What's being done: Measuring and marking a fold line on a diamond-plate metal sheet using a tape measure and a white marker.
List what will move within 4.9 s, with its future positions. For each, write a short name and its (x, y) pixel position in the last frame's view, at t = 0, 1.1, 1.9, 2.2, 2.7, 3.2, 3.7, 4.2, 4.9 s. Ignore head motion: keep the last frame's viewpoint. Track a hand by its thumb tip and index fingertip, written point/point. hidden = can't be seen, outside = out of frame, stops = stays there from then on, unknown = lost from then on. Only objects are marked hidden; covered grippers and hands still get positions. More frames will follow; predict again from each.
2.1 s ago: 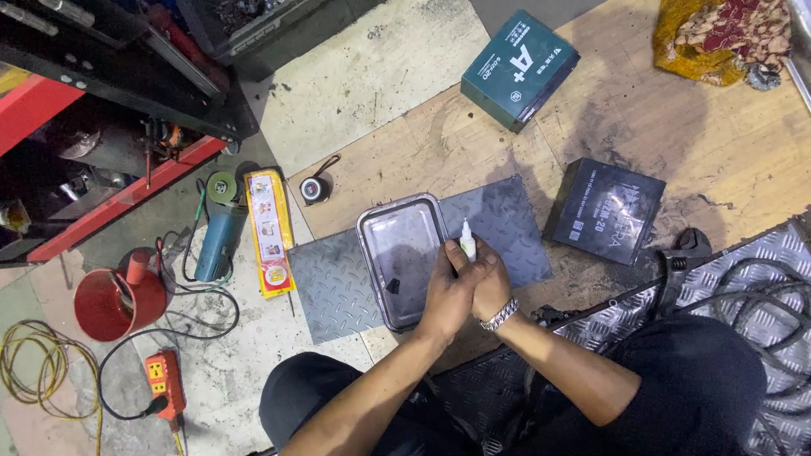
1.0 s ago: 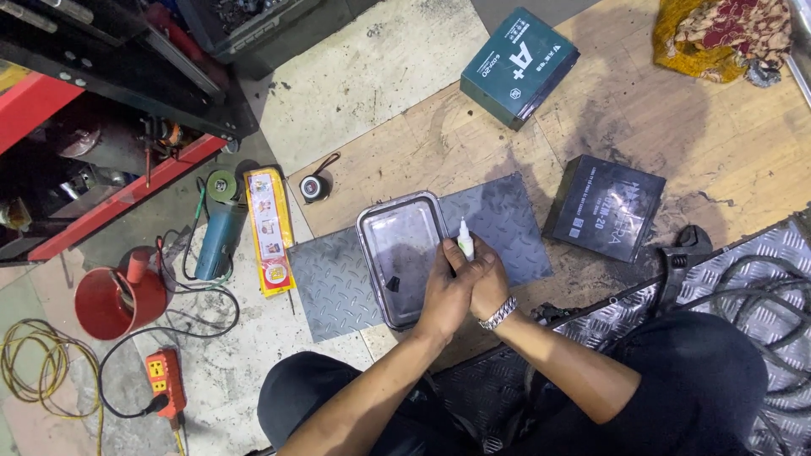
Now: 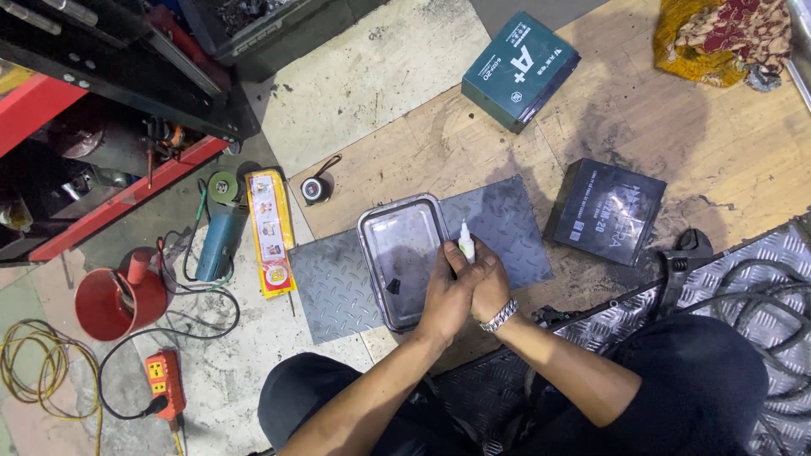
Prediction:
left hand: (503, 254)/(458, 244) (499, 254)/(454, 244) (502, 253)/(464, 240) (501, 250)/(467, 239) stops

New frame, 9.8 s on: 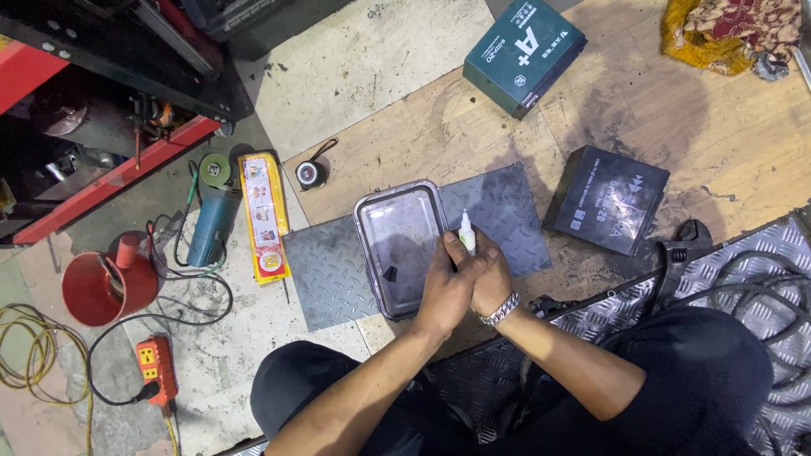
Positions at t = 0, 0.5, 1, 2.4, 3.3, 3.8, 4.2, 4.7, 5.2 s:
white marker pen: (466, 233) (466, 235) (466, 235) (470, 235) (470, 234) (469, 235) (471, 226) (458, 261) (433, 276)
rectangular metal tray: (400, 248) (400, 248) (400, 248) (400, 248) (400, 248) (400, 248) (400, 248) (400, 248) (381, 240)
left hand: (500, 249)/(471, 239) (500, 246)/(470, 239) (502, 250)/(468, 236) (502, 251)/(473, 242) (504, 249)/(472, 239) (504, 250)/(471, 237) (494, 252)/(457, 241) (338, 243)/(323, 237) (383, 284)/(362, 274)
right hand: (445, 238)/(449, 249) (444, 239)/(448, 250) (443, 239)/(448, 249) (448, 239)/(454, 252) (448, 239)/(453, 251) (447, 241)/(453, 253) (455, 231)/(459, 240) (455, 265)/(458, 256) (424, 275)/(431, 264)

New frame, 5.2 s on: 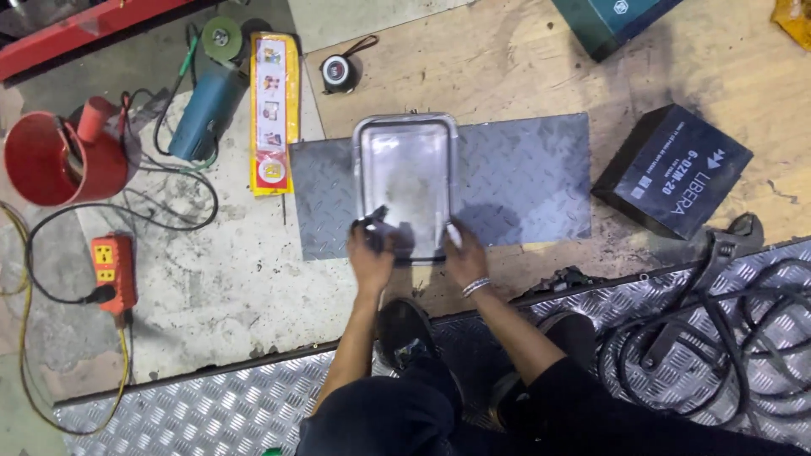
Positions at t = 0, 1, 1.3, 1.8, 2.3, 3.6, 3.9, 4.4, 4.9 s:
white marker pen: (454, 236) (437, 242) (407, 267) (409, 271) hidden (340, 245) (308, 246) (302, 274) (303, 269)
rectangular metal tray: (405, 187) (382, 190) (332, 223) (291, 275) (315, 253) (223, 276) stops
tape measure with wrist strap: (337, 72) (337, 72) (337, 72) (337, 72) (337, 72) (337, 72) (343, 85) (582, 211) (625, 227)
left hand: (393, 235)/(368, 218) (371, 239)/(342, 227) (295, 259)/(316, 279) (260, 296)/(279, 310) (278, 297)/(298, 303) (347, 246)/(342, 241) (315, 245)/(299, 234) (307, 259)/(305, 273) (310, 258)/(308, 273)
right hand: (445, 234)/(452, 221) (427, 239)/(431, 224) (397, 264)/(399, 253) (389, 269)/(397, 289) unknown

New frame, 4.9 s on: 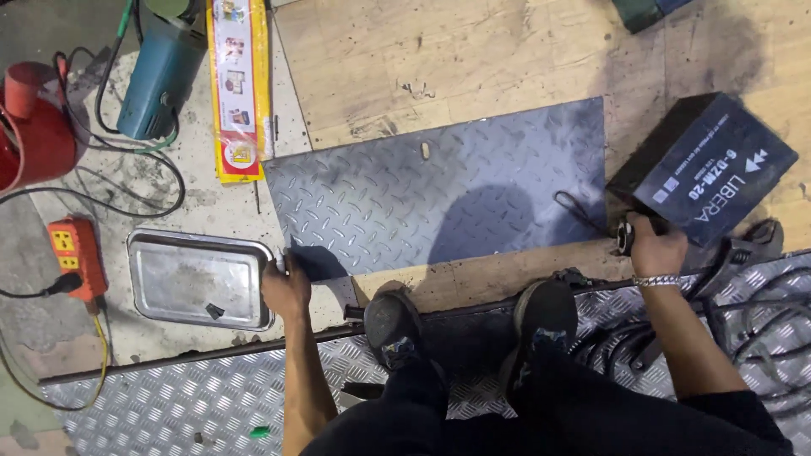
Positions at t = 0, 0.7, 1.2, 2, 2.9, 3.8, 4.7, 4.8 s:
white marker pen: (280, 262) (425, 258) (278, 242) (289, 213) stops
tape measure with wrist strap: (630, 236) (487, 274) (566, 228) (614, 171) (684, 142) (662, 144) stops
black LIBERA battery: (703, 168) (703, 168) (703, 168) (718, 141) (762, 111) (776, 131) stops
left hand: (287, 252)/(287, 265) (441, 269)/(441, 260) (311, 236)/(309, 232) (299, 199)/(290, 204) stops
right hand: (638, 217)/(647, 230) (485, 265)/(485, 242) (548, 249)/(552, 222) (585, 178)/(617, 169) (647, 160)/(678, 144) (633, 151)/(663, 143) stops

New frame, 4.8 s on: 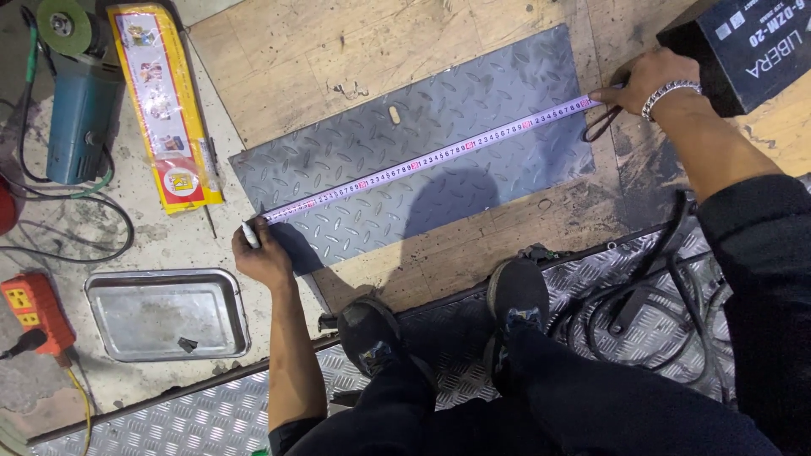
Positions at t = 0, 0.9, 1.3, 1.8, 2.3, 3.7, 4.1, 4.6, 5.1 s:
white marker pen: (250, 234) (249, 234) (251, 232) (331, 220) (354, 187) (388, 152) (376, 146) (403, 163) (327, 155)
left hand: (259, 218)/(251, 225) (258, 219)/(253, 223) (260, 218)/(253, 224) (333, 231)/(324, 214) (352, 186)/(353, 185) (393, 151)/(389, 141) (379, 143)/(376, 136) (405, 158)/(404, 150) (323, 152)/(322, 146)
right hand: (596, 97)/(636, 86) (593, 97)/(623, 84) (595, 96)/(624, 83) (596, 96)/(629, 84) (594, 100)/(631, 88) (594, 96)/(628, 92) (594, 97)/(623, 92) stops

